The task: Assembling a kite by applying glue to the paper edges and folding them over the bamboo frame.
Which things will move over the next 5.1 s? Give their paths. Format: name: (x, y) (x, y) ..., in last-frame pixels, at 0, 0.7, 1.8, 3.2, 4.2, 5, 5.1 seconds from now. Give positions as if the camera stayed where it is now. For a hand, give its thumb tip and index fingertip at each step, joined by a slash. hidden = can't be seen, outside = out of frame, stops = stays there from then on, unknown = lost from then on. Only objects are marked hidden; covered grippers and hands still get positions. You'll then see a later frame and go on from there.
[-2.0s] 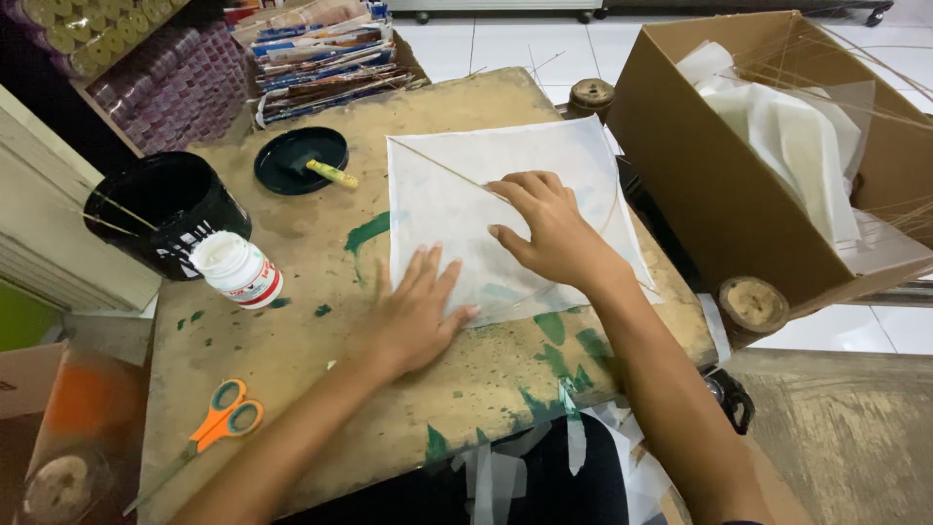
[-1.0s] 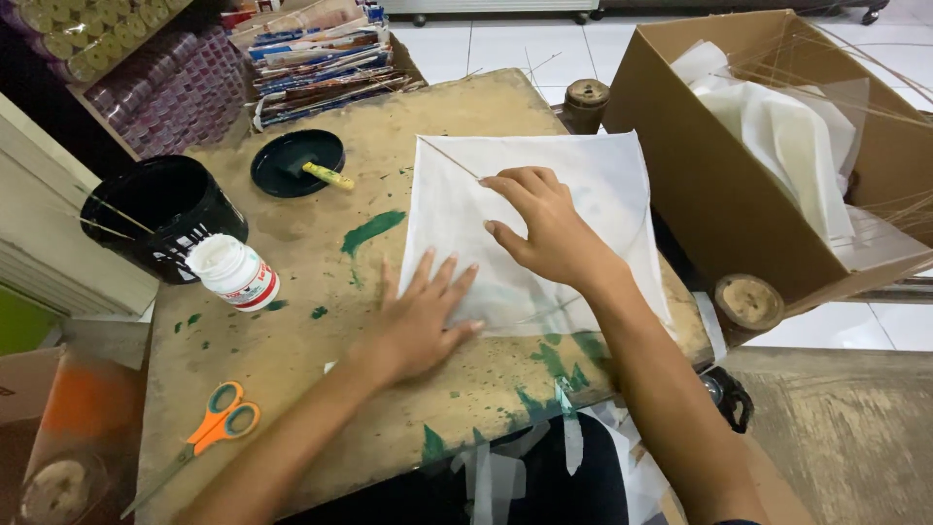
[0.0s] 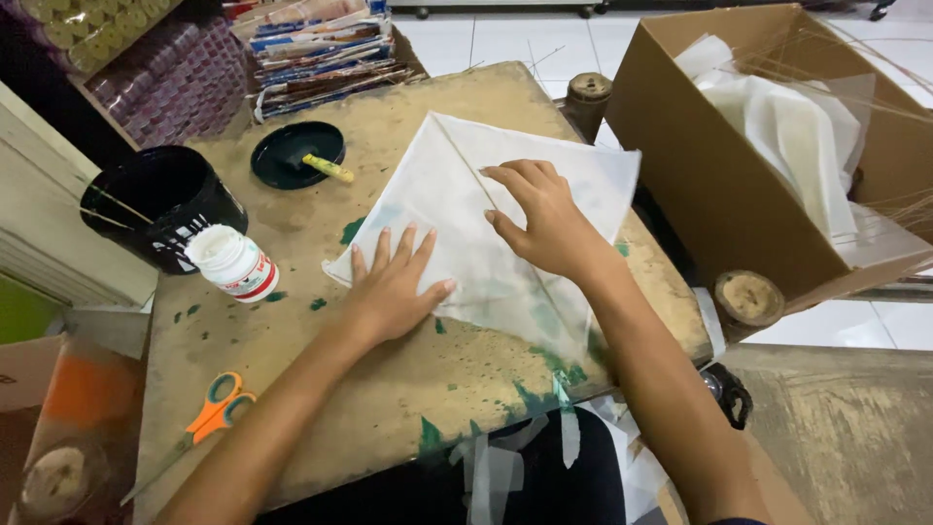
white paper kite with bamboo frame: (496, 226) (477, 221) (489, 254) (524, 244) (531, 229) (523, 226) (521, 223)
left hand: (448, 282)/(430, 238) (448, 266)/(420, 228) (422, 288)/(418, 234) (388, 255)/(383, 219) (352, 251)/(358, 223) stops
right hand: (495, 216)/(483, 172) (490, 217)/(484, 173) (480, 224)/(467, 184) (411, 223)/(396, 179) (450, 271)/(406, 230) (398, 245)/(370, 206) (393, 246)/(366, 207)

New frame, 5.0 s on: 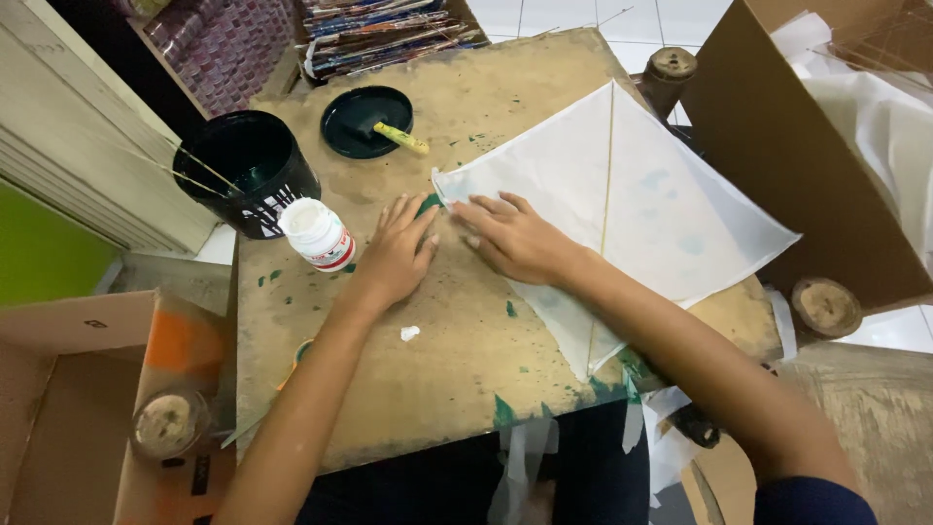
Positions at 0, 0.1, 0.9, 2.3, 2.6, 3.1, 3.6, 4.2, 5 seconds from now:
white glue jar with red label: (318, 236) (318, 236) (318, 236) (339, 237) (388, 213) (411, 234) (415, 241) (409, 239) (357, 224)
left hand: (434, 236)/(436, 208) (432, 236)/(435, 207) (437, 230)/(436, 197) (344, 265)/(312, 215) (384, 241)/(362, 184) (400, 256)/(399, 209) (404, 262)/(407, 216) (399, 263)/(398, 213) (372, 232)/(362, 202)
right hand: (480, 237)/(454, 196) (475, 237)/(450, 196) (485, 224)/(460, 181) (357, 221)/(333, 196) (413, 225)/(392, 190) (456, 264)/(429, 237) (450, 278)/(418, 253) (451, 267)/(420, 239) (480, 214)/(474, 175)

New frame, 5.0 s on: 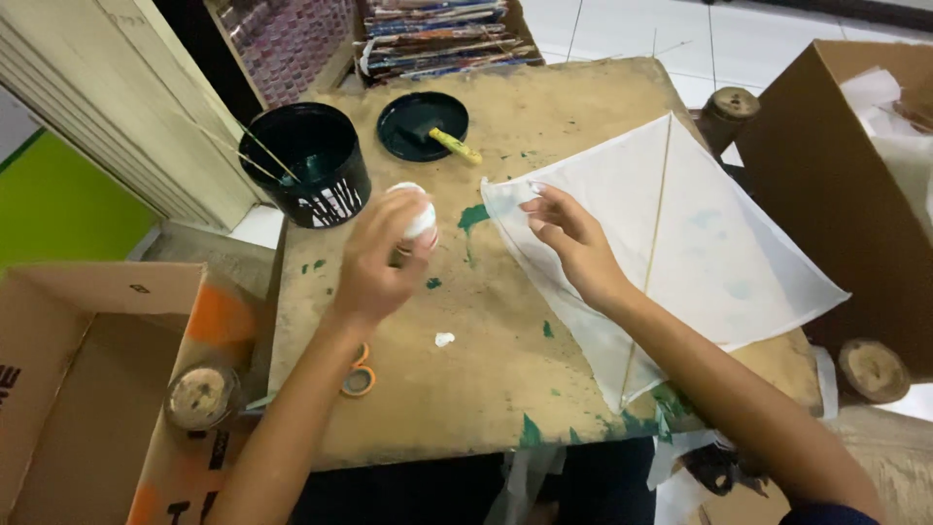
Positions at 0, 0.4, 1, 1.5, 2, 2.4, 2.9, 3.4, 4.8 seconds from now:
white paper kite with bamboo frame: (656, 252) (659, 256) (654, 225) (662, 223) (653, 213) (647, 208) (647, 212) (649, 213) (655, 223)
white glue jar with red label: (410, 220) (394, 203) stops
left hand: (433, 232)/(428, 200) (470, 257)/(492, 228) (460, 263)/(475, 235) (470, 260)/(487, 234) (467, 258)/(483, 233) (464, 254)/(468, 215) (454, 248)/(466, 213) (454, 247)/(466, 213) (458, 257)/(476, 223)
right hand: (534, 228)/(532, 189) (524, 300)/(519, 250) (577, 306)/(554, 265) (541, 283)/(520, 244) (510, 251)/(494, 218) (491, 255)/(478, 223) (491, 260)/(479, 225) (489, 260)/(479, 224) (494, 276)/(500, 240)

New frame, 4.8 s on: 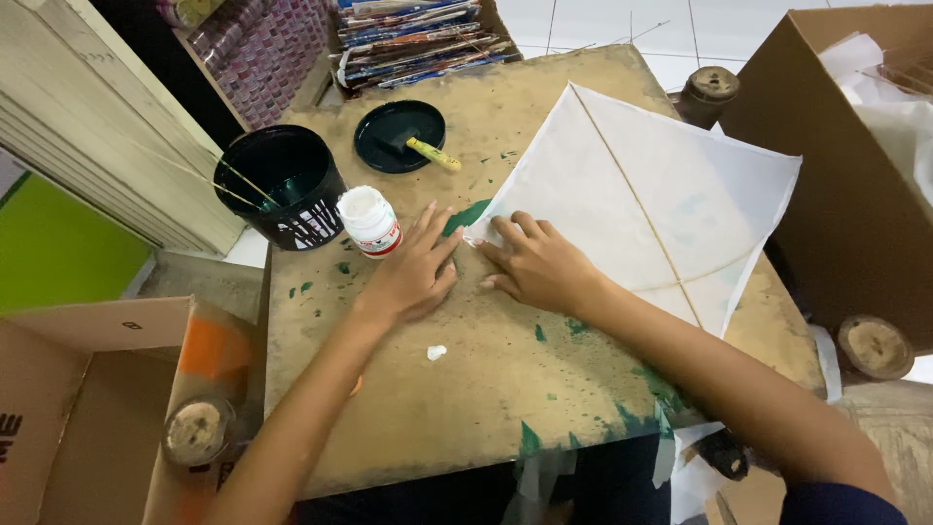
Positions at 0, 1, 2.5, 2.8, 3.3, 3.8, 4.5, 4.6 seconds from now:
right hand: (486, 282)/(488, 246) (475, 290)/(480, 238) (477, 285)/(476, 239) (480, 285)/(480, 240) (526, 306)/(534, 263) (512, 303)/(504, 254) (478, 292)/(473, 242) (476, 291)/(474, 242)

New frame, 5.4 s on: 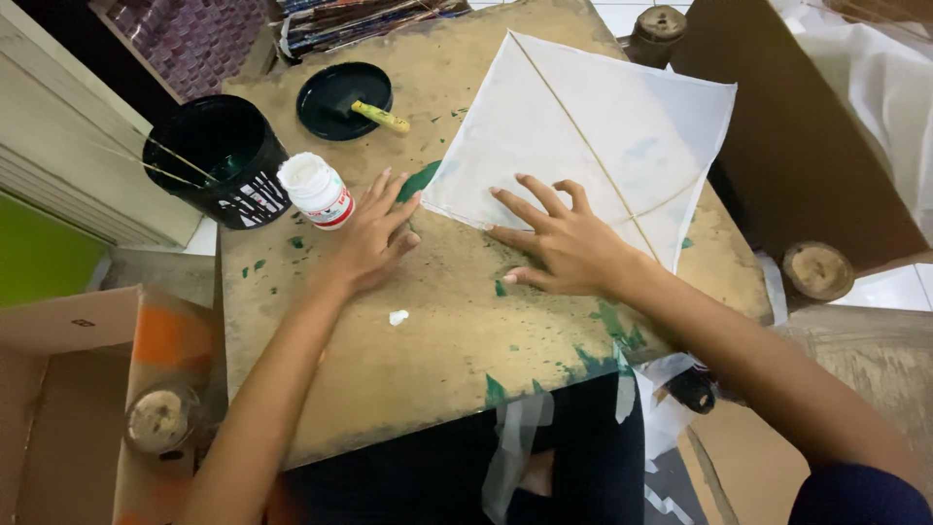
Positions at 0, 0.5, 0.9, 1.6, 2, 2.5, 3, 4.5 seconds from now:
left hand: (424, 244)/(423, 196) (429, 238)/(425, 196) (430, 239)/(426, 195) (431, 235)/(425, 195) (431, 232)/(427, 196) (427, 223)/(425, 184) (423, 205)/(387, 136) (397, 187)/(364, 132)
right hand: (503, 279)/(494, 230) (517, 271)/(514, 229) (497, 275)/(485, 226) (544, 285)/(524, 234) (557, 272)/(538, 237) (548, 258)/(524, 209) (531, 232)/(506, 187) (535, 224)/(502, 196)

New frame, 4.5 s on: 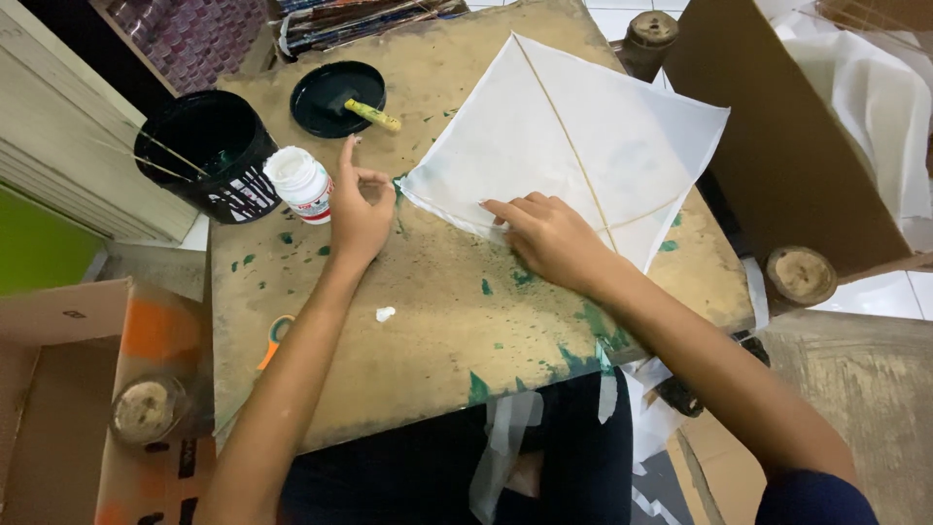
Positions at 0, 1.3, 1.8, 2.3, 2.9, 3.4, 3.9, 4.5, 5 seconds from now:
white glue jar with red label: (300, 185) (300, 185) (300, 185) (300, 185) (300, 195) (309, 195) (366, 197) (392, 228) (393, 230)
left hand: (385, 190)/(353, 135) (401, 209)/(408, 154) (405, 201)/(414, 155) (308, 186)/(307, 154) (304, 212)/(248, 168) (333, 211)/(284, 174) (367, 224)/(350, 167) (386, 254)/(384, 203) (384, 252)/(386, 204)
right hand: (517, 231)/(486, 202) (527, 229)/(521, 184) (527, 221)/(519, 178) (452, 207)/(433, 172) (328, 225)/(297, 189) (343, 208)/(307, 170) (417, 213)/(381, 173) (437, 265)/(401, 233) (426, 264)/(405, 246)

